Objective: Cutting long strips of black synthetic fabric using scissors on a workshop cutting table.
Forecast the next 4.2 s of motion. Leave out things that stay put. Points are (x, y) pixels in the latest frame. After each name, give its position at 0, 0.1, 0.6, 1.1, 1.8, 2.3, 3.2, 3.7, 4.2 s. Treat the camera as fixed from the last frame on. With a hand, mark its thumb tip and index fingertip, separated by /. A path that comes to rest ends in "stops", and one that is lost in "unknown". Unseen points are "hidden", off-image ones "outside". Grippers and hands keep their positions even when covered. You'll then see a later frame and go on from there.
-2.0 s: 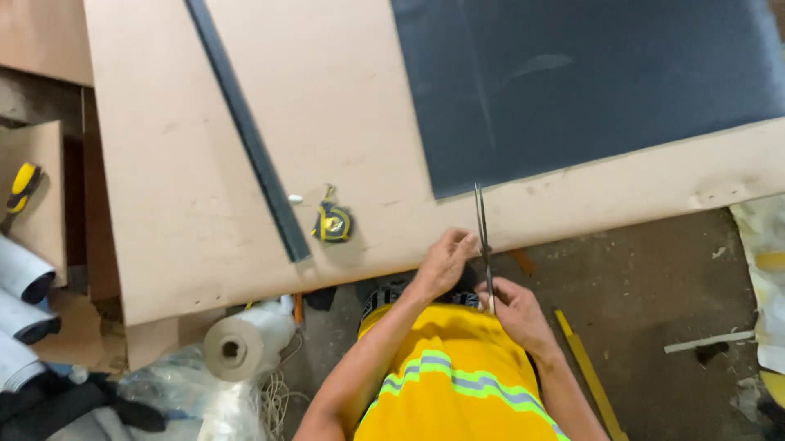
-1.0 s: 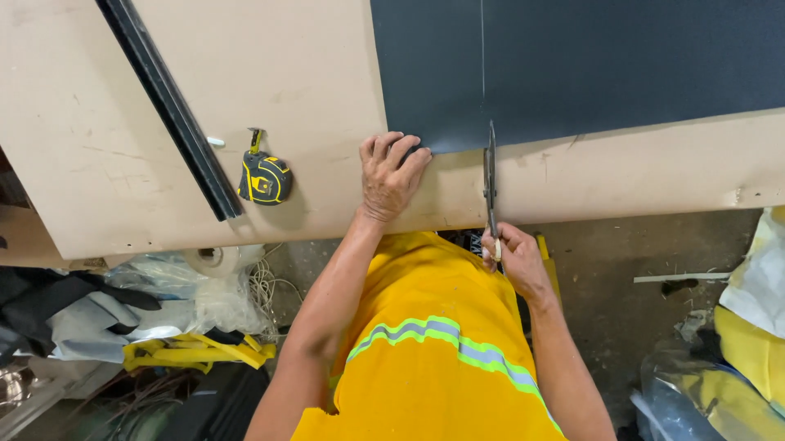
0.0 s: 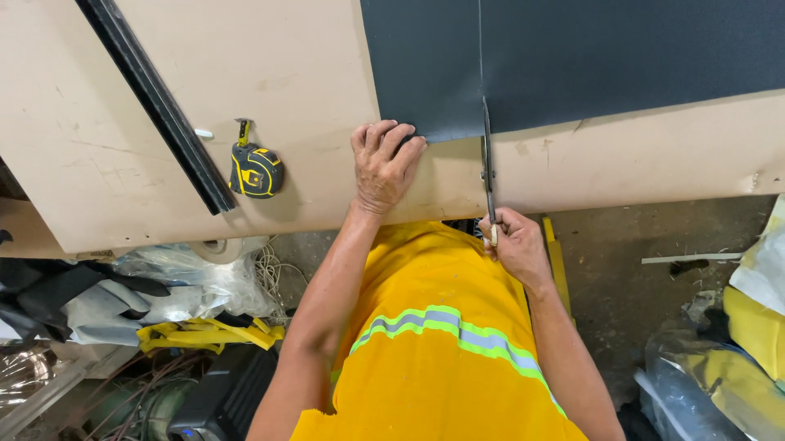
large metal scissors: (488, 175) (488, 175) (490, 142) (490, 136) (488, 104) (485, 79) (483, 32) (482, 3) outside
black synthetic fabric sheet: (567, 59) (563, 51) (548, 23) outside outside outside outside outside outside
right hand: (482, 223)/(484, 230) (481, 222)/(484, 230) (483, 192)/(482, 205) (481, 184)/(483, 199) (481, 151)/(485, 169) (473, 132)/(476, 146) (476, 79)/(477, 97) (469, 59)/(473, 75) (471, 4)/(474, 29)

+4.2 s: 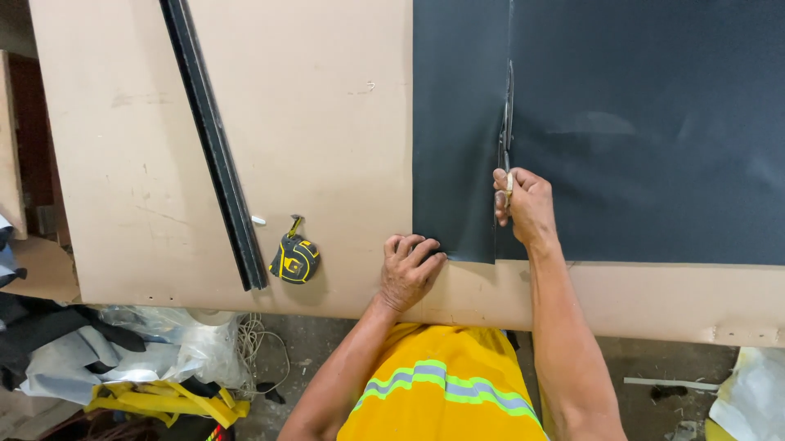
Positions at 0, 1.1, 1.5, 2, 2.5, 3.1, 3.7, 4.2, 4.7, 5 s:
large metal scissors: (507, 138) (511, 113) (509, 109) (508, 86) (511, 65) (513, 26) outside outside outside outside
black synthetic fabric sheet: (599, 130) (621, 74) (635, 56) (614, 43) (608, 35) (604, 21) outside outside outside outside
left hand: (442, 255)/(442, 259) (457, 257)/(445, 257) (495, 221)/(515, 193) (493, 223)/(513, 192) (491, 223)/(513, 191) (491, 221)/(513, 189) stops
right hand: (496, 169)/(496, 186) (506, 138)/(506, 157) (501, 138)/(500, 152) (498, 115)/(498, 130) (501, 92)/(501, 108) (505, 50)/(505, 71) outside/(510, 16) outside outside outside

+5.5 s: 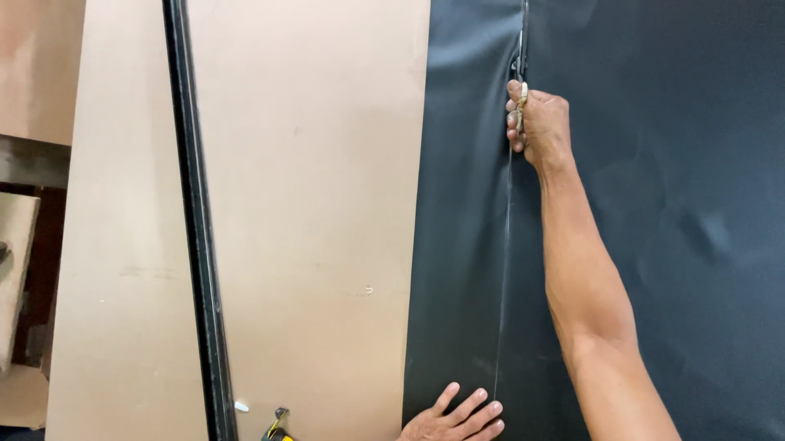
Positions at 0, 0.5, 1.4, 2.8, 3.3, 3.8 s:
large metal scissors: (520, 65) (523, 30) (303, 315) stops
black synthetic fabric sheet: (604, 220) (598, 205) (673, 339) outside outside outside
left hand: outside/(503, 420) outside/(501, 419) outside/(386, 412) outside outside outside
right hand: (510, 80)/(511, 108) (515, 49)/(510, 81) (432, 427)/(430, 393) outside unknown

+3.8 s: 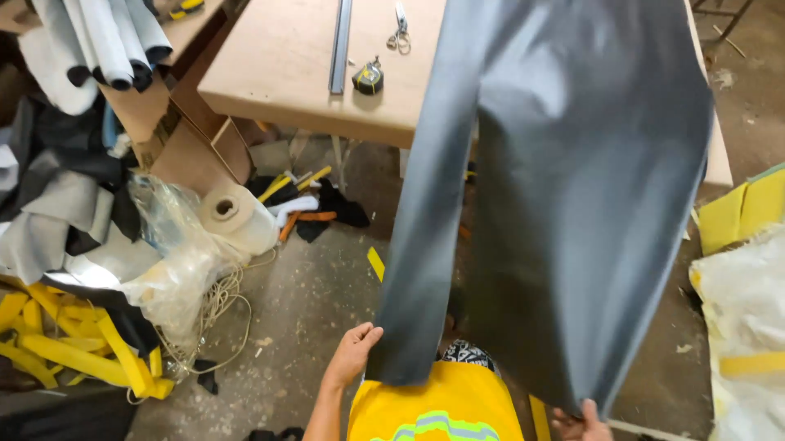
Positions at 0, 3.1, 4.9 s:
large metal scissors: (400, 28) (440, 196) (451, 186)
black synthetic fabric sheet: (558, 184) (567, 80) (567, 80)
left hand: (380, 327)/(363, 342) (450, 182)/(448, 198) (427, 118)/(428, 103)
right hand: (587, 396)/(556, 407) (413, 233)/(414, 233) (440, 204)/(438, 212)

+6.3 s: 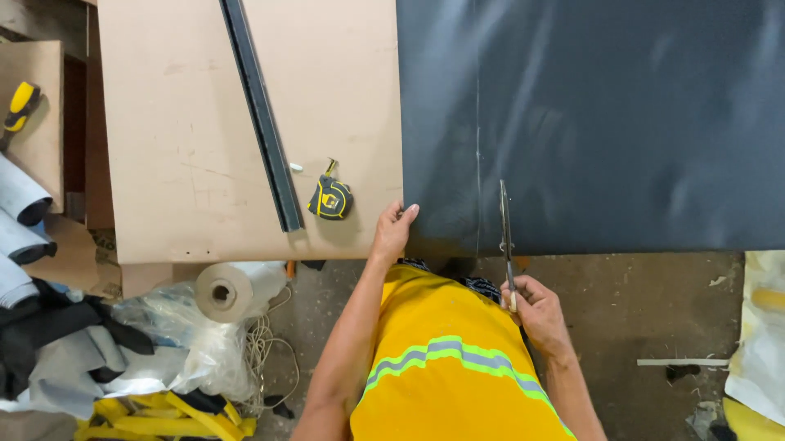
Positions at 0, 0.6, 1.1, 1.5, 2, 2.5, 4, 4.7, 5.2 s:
large metal scissors: (507, 246) (490, 250) (485, 194) (483, 189) (483, 183) (482, 171) (481, 130) (478, 121) (480, 117)
black synthetic fabric sheet: (591, 127) (572, 142) (569, 137) (568, 137) (568, 132) (563, 126) (560, 115) (564, 102) (577, 100)
left hand: (414, 207)/(416, 208) (434, 231)/(430, 233) (436, 232)/(429, 235) (434, 235)/(426, 237) (431, 235)/(423, 239) (428, 232)/(422, 235) (430, 234)/(426, 235) (413, 220)/(399, 201) (469, 182)/(482, 149)
right hand: (505, 293)/(503, 290) (498, 279)/(491, 281) (483, 227)/(480, 234) (481, 229)/(479, 238) (479, 213)/(478, 223) (474, 205)/(474, 214) (478, 157)/(478, 171) (478, 143)/(478, 161) (480, 142)/(479, 155)

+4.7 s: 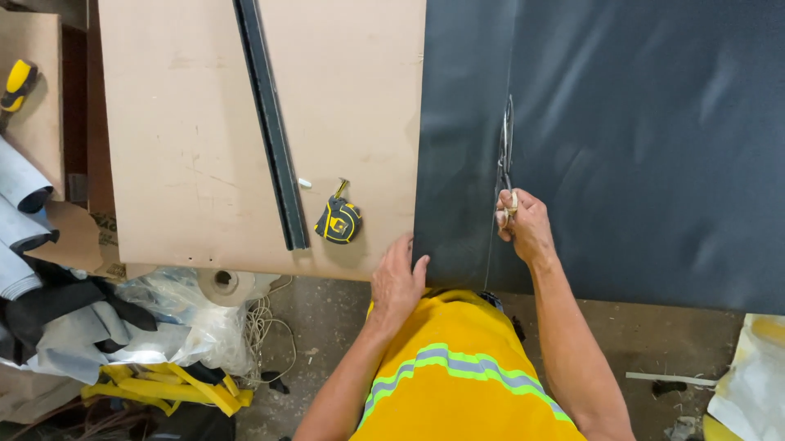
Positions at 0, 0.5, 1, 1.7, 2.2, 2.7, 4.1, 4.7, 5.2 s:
large metal scissors: (505, 163) (507, 155) (506, 143) (512, 118) (515, 84) (518, 46) outside outside outside
black synthetic fabric sheet: (601, 149) (616, 132) (608, 108) (598, 103) (597, 94) (598, 87) (599, 70) (598, 63) (597, 45)
left hand: (426, 259)/(413, 236) (487, 224)/(506, 193) (491, 219)/(506, 191) (490, 212)/(506, 187) (490, 212)/(508, 185) (491, 211)/(508, 183) (490, 220)/(502, 191) (489, 217)/(501, 191) (489, 211)/(500, 188)
right hand: (503, 187)/(500, 205) (504, 183)/(501, 196) (499, 178)/(495, 188) (504, 150)/(502, 162) (506, 117)/(504, 130) (511, 77)/(509, 92) outside/(518, 15) outside outside

